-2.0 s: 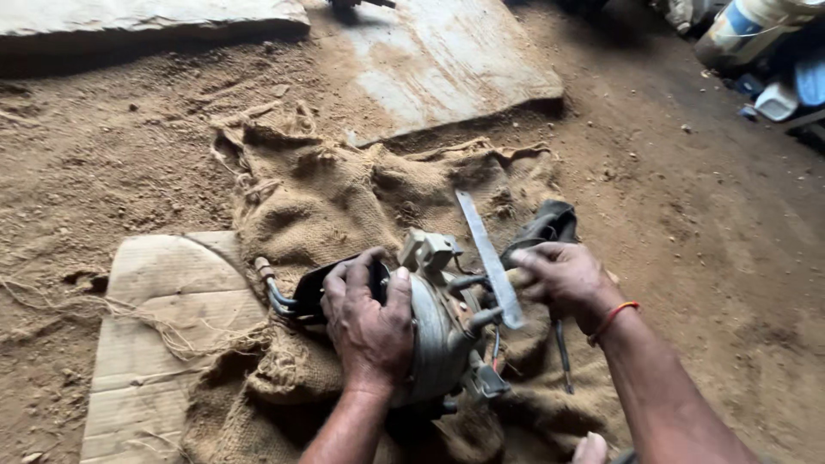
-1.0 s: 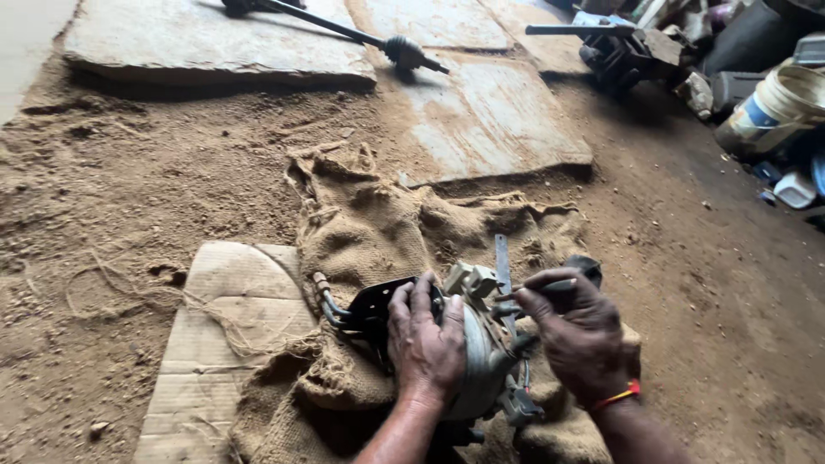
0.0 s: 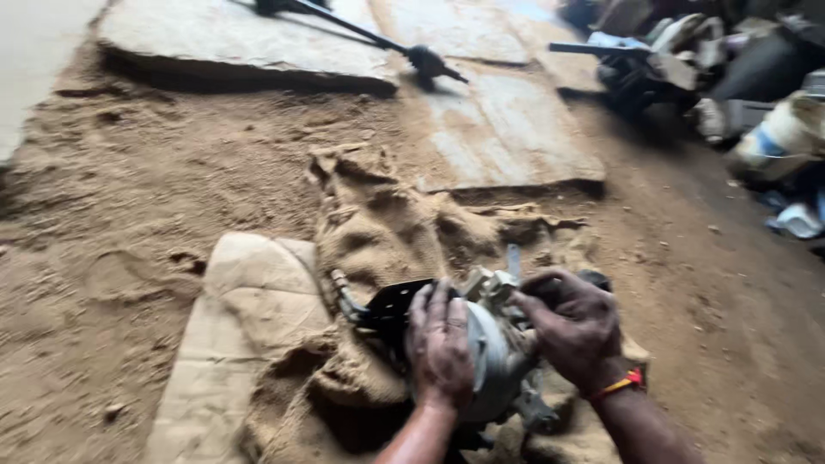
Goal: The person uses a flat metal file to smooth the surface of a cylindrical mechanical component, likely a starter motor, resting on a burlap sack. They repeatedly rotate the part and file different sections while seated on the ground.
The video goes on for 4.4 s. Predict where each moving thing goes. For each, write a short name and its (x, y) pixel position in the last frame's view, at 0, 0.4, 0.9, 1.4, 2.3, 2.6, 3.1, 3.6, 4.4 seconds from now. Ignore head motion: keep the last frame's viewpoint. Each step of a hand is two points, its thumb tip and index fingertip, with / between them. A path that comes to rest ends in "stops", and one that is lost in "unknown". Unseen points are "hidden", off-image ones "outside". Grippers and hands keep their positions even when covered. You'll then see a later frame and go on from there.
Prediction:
small dark-handled file: (526, 294) (539, 293) (516, 319) (522, 337) (530, 390) (532, 368) (512, 356) (507, 334) (498, 338)
left hand: (459, 302)/(447, 282) (472, 313)/(448, 282) (477, 306)/(454, 278) (475, 308)/(461, 278) (479, 309)/(463, 285) (483, 309)/(458, 284) (474, 310)/(454, 284) (471, 316)/(453, 290) (464, 318)/(447, 290)
right hand: (521, 293)/(521, 291) (526, 298)/(527, 291) (515, 319)/(519, 310) (521, 346)/(524, 328) (535, 402)/(533, 376) (532, 392)/(529, 365) (525, 382)/(518, 355) (514, 356)/(509, 335) (518, 364)/(510, 345)

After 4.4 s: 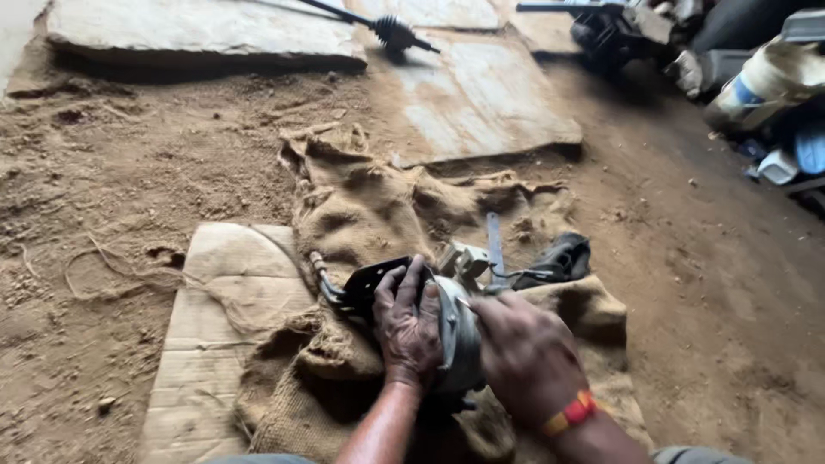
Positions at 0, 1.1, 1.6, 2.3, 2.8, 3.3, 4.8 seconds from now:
cylindrical metal component with black bracket: (451, 329) (457, 332) (456, 322) (454, 318) (458, 319) (455, 312) (450, 312)
small dark-handled file: (469, 307) (486, 319) (483, 356) (485, 334) (495, 339) (493, 308) (482, 314)
right hand: (489, 331)/(481, 313) (494, 360)/(488, 320) (473, 365)/(475, 330) (489, 359)/(489, 323) (488, 348)/(488, 316) (489, 338)/(493, 316) (487, 360)/(492, 328)

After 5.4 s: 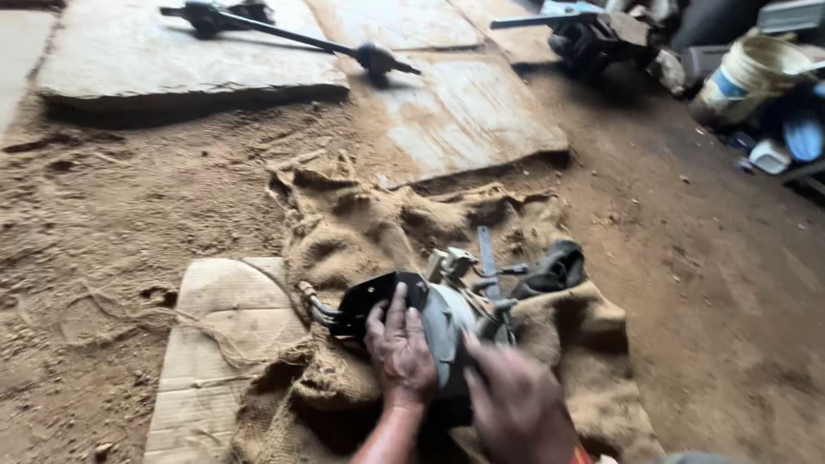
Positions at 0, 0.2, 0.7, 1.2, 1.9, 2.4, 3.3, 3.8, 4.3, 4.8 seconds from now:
cylindrical metal component with black bracket: (445, 335) (441, 334) (447, 341) (449, 338) (444, 335) (471, 320) (492, 335) (475, 344) (471, 336) (478, 330)
small dark-handled file: (468, 343) (471, 351) (493, 381) (596, 266) hidden hidden hidden hidden hidden (546, 306)
dark cloth rag: (553, 271) (553, 271) (553, 271) (553, 271) (624, 227) (573, 344) (468, 308) (482, 280) (469, 392) (463, 364)
left hand: (415, 308)/(403, 285) (413, 315)/(404, 293) (415, 317)/(405, 294) (414, 310)/(399, 290) (415, 310)/(404, 287) (476, 355)/(446, 300) (484, 349)/(482, 342) (486, 303)/(494, 286) (456, 408)/(471, 366) (495, 362)/(448, 302)
right hand: (471, 374)/(471, 340) (484, 384)/(481, 351) (495, 401)/(491, 365) (595, 266)/(590, 255) (643, 227)/(647, 239) (589, 304)/(557, 306) (518, 311)/(511, 317) (513, 315)/(507, 323) (513, 313)/(504, 318) (556, 327)/(540, 303)

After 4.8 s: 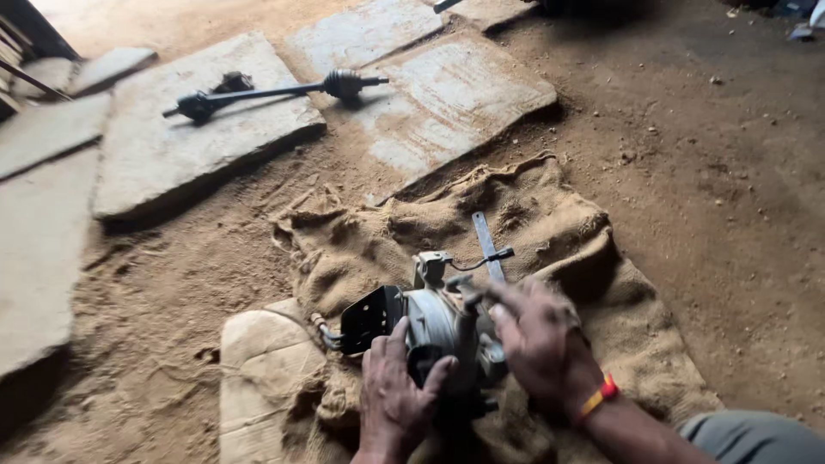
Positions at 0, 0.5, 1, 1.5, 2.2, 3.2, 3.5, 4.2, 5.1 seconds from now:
small dark-handled file: (487, 290) (443, 306) (424, 302) (432, 328) (428, 311) (418, 292) (418, 295) (435, 317) (416, 301)
dark cloth rag: (425, 366) (436, 360) (443, 362) (456, 373) (441, 371) (449, 375) (451, 376) (461, 375) (447, 376)
left hand: (455, 356)/(403, 309) (459, 364)/(398, 307) (459, 370)/(398, 312) (456, 379)/(397, 321) (445, 381)/(389, 325) (456, 383)/(405, 323) (464, 387)/(413, 323) stops
right hand: (499, 309)/(484, 288) (453, 321)/(451, 310) (428, 317)/(439, 314) (421, 333)/(421, 319) (414, 316)/(423, 309) (419, 308)/(434, 304) (430, 316)/(448, 308) (432, 332)/(435, 324) (430, 322)/(457, 323)

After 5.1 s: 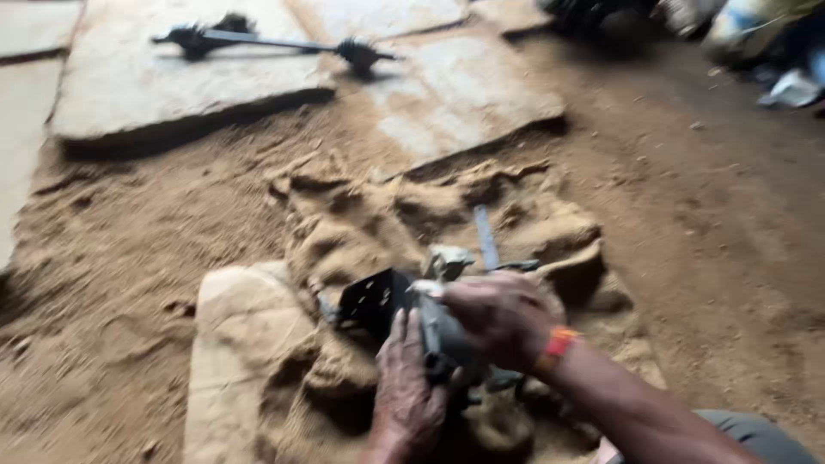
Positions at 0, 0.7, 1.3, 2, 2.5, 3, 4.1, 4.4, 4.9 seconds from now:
cylindrical metal component with black bracket: (440, 333) (441, 325) (433, 324) (433, 319) (425, 324) (439, 311) (446, 322) (435, 320) (443, 318)
small dark-handled file: (431, 290) (461, 309) (455, 312) (462, 337) (452, 311) (460, 303) (476, 314) (467, 317) (470, 346)
dark cloth rag: (438, 369) (441, 365) (431, 358) (431, 353) (421, 353) (428, 335) (436, 345) (427, 341) (437, 347)
left hand: (458, 375)/(412, 312) (456, 372)/(411, 309) (455, 363)/(405, 307) (444, 360)/(405, 305) (441, 361)/(405, 308) (427, 350)/(414, 301) (436, 351)/(418, 299) (429, 352)/(413, 303) (426, 342)/(412, 292)
right hand: (443, 313)/(468, 318) (462, 324)/(473, 329) (457, 331)/(467, 328) (470, 348)/(471, 340) (464, 332)/(467, 320) (470, 337)/(467, 328) (481, 336)/(481, 322) (481, 355)/(479, 343) (468, 348)/(466, 336)

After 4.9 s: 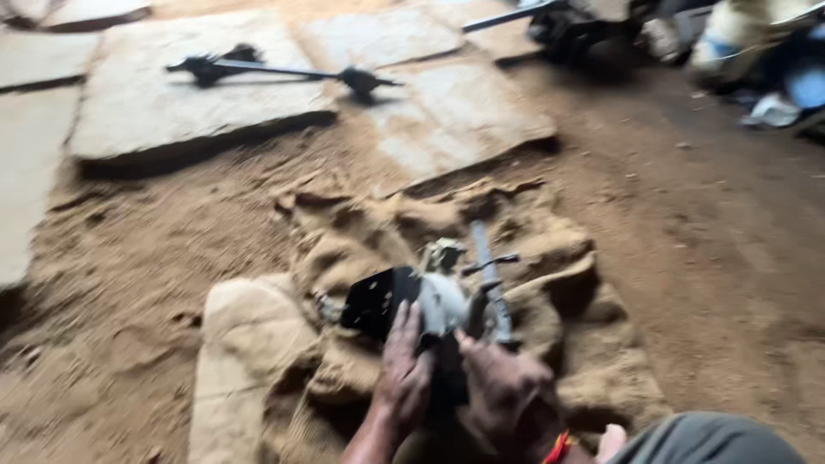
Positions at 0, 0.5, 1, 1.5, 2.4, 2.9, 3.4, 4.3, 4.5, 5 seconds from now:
small dark-handled file: (460, 339) (460, 303) (458, 287) (505, 305) (486, 328) (491, 309) (483, 290) (489, 313) (472, 282) (471, 292)
left hand: (420, 343)/(406, 296) (422, 353)/(406, 304) (423, 346)/(406, 295) (443, 349)/(398, 300) (429, 331)/(399, 300) (432, 336)/(407, 300) (432, 333)/(405, 298) (424, 328)/(398, 296) stops
right hand: (458, 341)/(456, 330) (462, 323)/(459, 309) (462, 303)/(463, 300) (513, 305)/(507, 305) (504, 332)/(498, 334) (495, 308)/(492, 308) (491, 296)/(485, 301) (489, 297)/(478, 300) (491, 296)/(482, 301) (477, 291)/(470, 297)

